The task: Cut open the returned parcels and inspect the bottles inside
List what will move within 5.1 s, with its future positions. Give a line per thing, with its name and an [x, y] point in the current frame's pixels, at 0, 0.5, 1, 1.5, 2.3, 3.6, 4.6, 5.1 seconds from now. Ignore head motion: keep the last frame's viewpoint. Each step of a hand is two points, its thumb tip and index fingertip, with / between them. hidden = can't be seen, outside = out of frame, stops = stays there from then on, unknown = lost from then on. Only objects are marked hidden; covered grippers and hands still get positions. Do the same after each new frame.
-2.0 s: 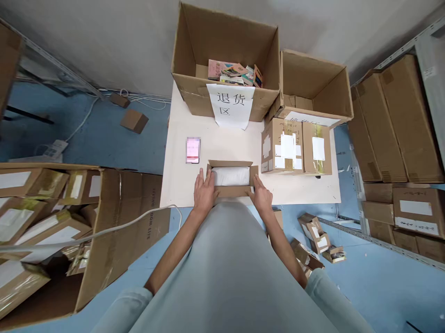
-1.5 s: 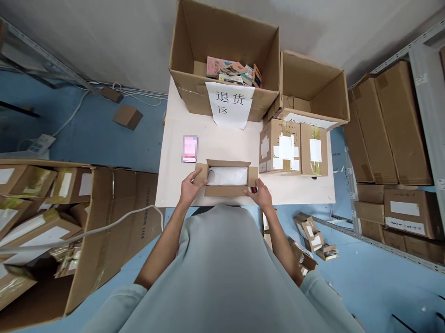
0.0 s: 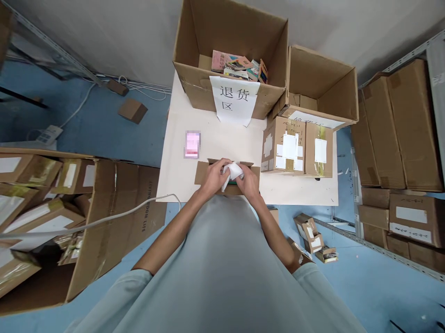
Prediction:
white foam wrap sheet: [232, 172] [236, 154] [236, 146] [247, 139] stops
green product box: [232, 183] [232, 183] [232, 183] [233, 177] [235, 175] [283, 170] [284, 158] [268, 165]
left hand: [228, 169]/[232, 165] [235, 153]/[237, 143] [229, 146]/[232, 135] [224, 182]/[230, 173] [225, 179]/[231, 172] [257, 164]/[253, 158] [271, 163]/[250, 139] [250, 142]/[245, 127]
right hand: [237, 174]/[235, 165] [241, 160]/[238, 150] [243, 147]/[242, 134] [244, 179]/[242, 171] [245, 180]/[242, 173] [267, 184]/[265, 170] [256, 180]/[267, 166] [251, 188]/[256, 170]

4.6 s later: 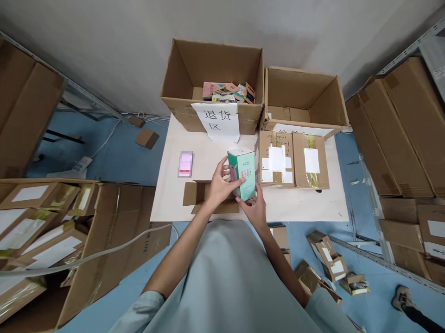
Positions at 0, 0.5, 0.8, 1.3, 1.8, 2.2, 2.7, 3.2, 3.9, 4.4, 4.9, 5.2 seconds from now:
green product box: [243, 175] [227, 183] [218, 190] [210, 204] [221, 202] [236, 202] [251, 199] [252, 199] [261, 193] [277, 163] stops
white bottle: hidden hidden hidden hidden hidden hidden hidden hidden [230, 148] [226, 147] [238, 167] [237, 171]
left hand: [246, 179]/[228, 156] [217, 160]/[217, 146] [210, 163]/[214, 148] [213, 157]/[213, 147] [202, 164]/[210, 174] [220, 162]/[223, 175] [238, 176]/[250, 168] [242, 184]/[244, 172] [213, 132]/[207, 122] [208, 123]/[204, 118] [221, 139]/[219, 138] [224, 143]/[222, 144]
right hand: [236, 198]/[251, 181] [227, 207]/[238, 186] [219, 214]/[232, 192] [209, 232]/[224, 206] [227, 226]/[233, 201] [245, 223]/[243, 199] [262, 219]/[255, 198] [270, 214]/[257, 199] [279, 208]/[271, 191] [277, 179]/[292, 171] [238, 192]/[256, 173] [237, 193]/[253, 179]

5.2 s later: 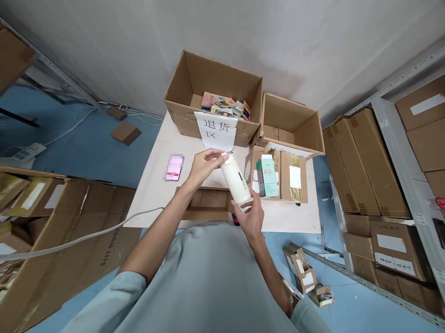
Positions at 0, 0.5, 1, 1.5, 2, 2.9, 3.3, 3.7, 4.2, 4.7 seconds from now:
green product box: [268, 177] [268, 177] [268, 177] [268, 177] [268, 177] [268, 177] [268, 177] [268, 177] [268, 172] [255, 185]
white bottle: [236, 180] [236, 186] [235, 185] [234, 188] [239, 193] [241, 192] [244, 195] [244, 191] [231, 180] [231, 157]
left hand: [230, 155]/[225, 155] [223, 158]/[229, 159] [226, 163]/[226, 160] [222, 162]/[225, 164] [225, 170]/[230, 168] [228, 170]/[227, 170] [240, 172]/[236, 168] [243, 171]/[238, 168] [222, 163]/[216, 159] [210, 137]/[211, 135]
right hand: [232, 201]/[247, 189] [251, 197]/[232, 208] [235, 211]/[250, 189] [231, 209]/[242, 194] [256, 201]/[233, 209] [239, 211]/[247, 201] [255, 202]/[241, 212] [255, 199]/[238, 207] [265, 178]/[268, 178] [256, 201]/[266, 181]

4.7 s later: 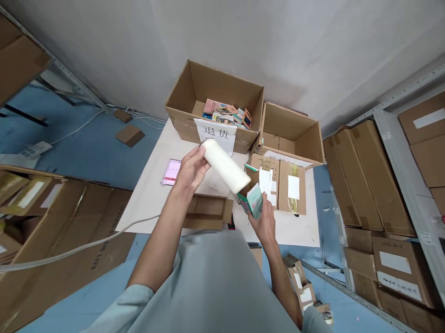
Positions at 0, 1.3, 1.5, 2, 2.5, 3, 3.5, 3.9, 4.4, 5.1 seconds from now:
green product box: [251, 195] [205, 206] [207, 201] [214, 200] [223, 204] [224, 213] [224, 214] [220, 215] [220, 217] [224, 216]
white bottle: [226, 166] [194, 184] [193, 176] hidden hidden hidden hidden hidden hidden hidden
left hand: [206, 146]/[207, 144] [196, 182]/[199, 172] [192, 173]/[194, 167] [207, 183]/[207, 179] [207, 176]/[210, 175] [217, 188]/[224, 183] [219, 188]/[219, 190] [204, 178]/[203, 178] [199, 180]/[199, 179] [212, 194]/[213, 196]
right hand: [252, 211]/[263, 192] [205, 222]/[218, 197] [208, 215]/[222, 194] [215, 211]/[224, 197] [227, 206]/[232, 197] [229, 214]/[231, 204] [226, 216]/[229, 204] [223, 219]/[226, 206] [224, 220]/[226, 207] [228, 218]/[231, 206]

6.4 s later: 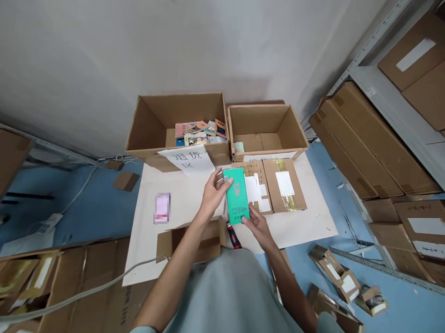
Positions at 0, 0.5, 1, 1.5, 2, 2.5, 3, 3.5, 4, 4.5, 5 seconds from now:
small open cardboard shipping box: [198, 243] [198, 243] [198, 243] [198, 243] [198, 243] [198, 243] [198, 243] [199, 241] [210, 246] [297, 280] outside
white foam wrap sheet: [216, 193] [216, 193] [216, 193] [213, 198] [206, 203] [183, 238] [191, 239] [194, 240] [208, 249] [295, 276] outside
green product box: [236, 195] [241, 131] [240, 145] [244, 142] stops
left hand: [233, 178]/[224, 168] [248, 142]/[245, 135] [234, 155]/[234, 152] [209, 198]/[207, 195] [192, 203]/[193, 195] [175, 243]/[183, 235] [172, 250]/[177, 237] [173, 252]/[167, 242] [176, 245]/[177, 242] [273, 260]/[269, 260] [334, 304]/[335, 303]
right hand: [242, 218]/[240, 203] [244, 139]/[242, 142] [245, 150]/[243, 151] [214, 193]/[215, 186] [213, 197]/[214, 196] [179, 248]/[181, 232] [201, 242]/[200, 237] [226, 235]/[235, 229] [243, 262]/[244, 263] [329, 319]/[327, 318] outside

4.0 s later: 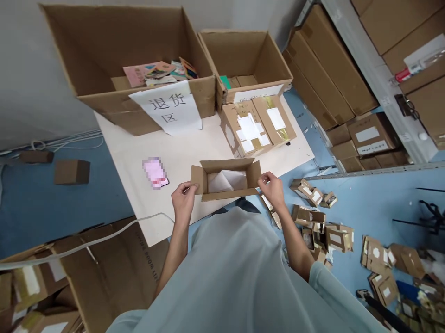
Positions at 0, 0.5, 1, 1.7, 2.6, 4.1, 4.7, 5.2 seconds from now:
small open cardboard shipping box: [227, 179] [298, 183] [333, 209] [313, 209] hidden hidden hidden hidden
white foam wrap sheet: [227, 180] [296, 181] [332, 204] hidden hidden hidden hidden hidden
taped parcel with several white labels: [245, 130] [245, 130] [245, 130] [245, 130] [245, 130] [222, 155] [213, 176] [215, 169]
left hand: [195, 185]/[194, 185] [280, 174]/[277, 176] [318, 193]/[319, 192] [286, 177]/[285, 178] [227, 142]/[224, 140] [199, 162]/[195, 159] [207, 200]/[186, 195] [196, 196]/[193, 188]
right hand: [260, 179]/[260, 181] [320, 196]/[318, 197] [354, 225]/[346, 227] [311, 186]/[307, 188] [254, 150]/[253, 163] [255, 150]/[249, 150] [245, 183]/[243, 170] [242, 170]/[239, 164]

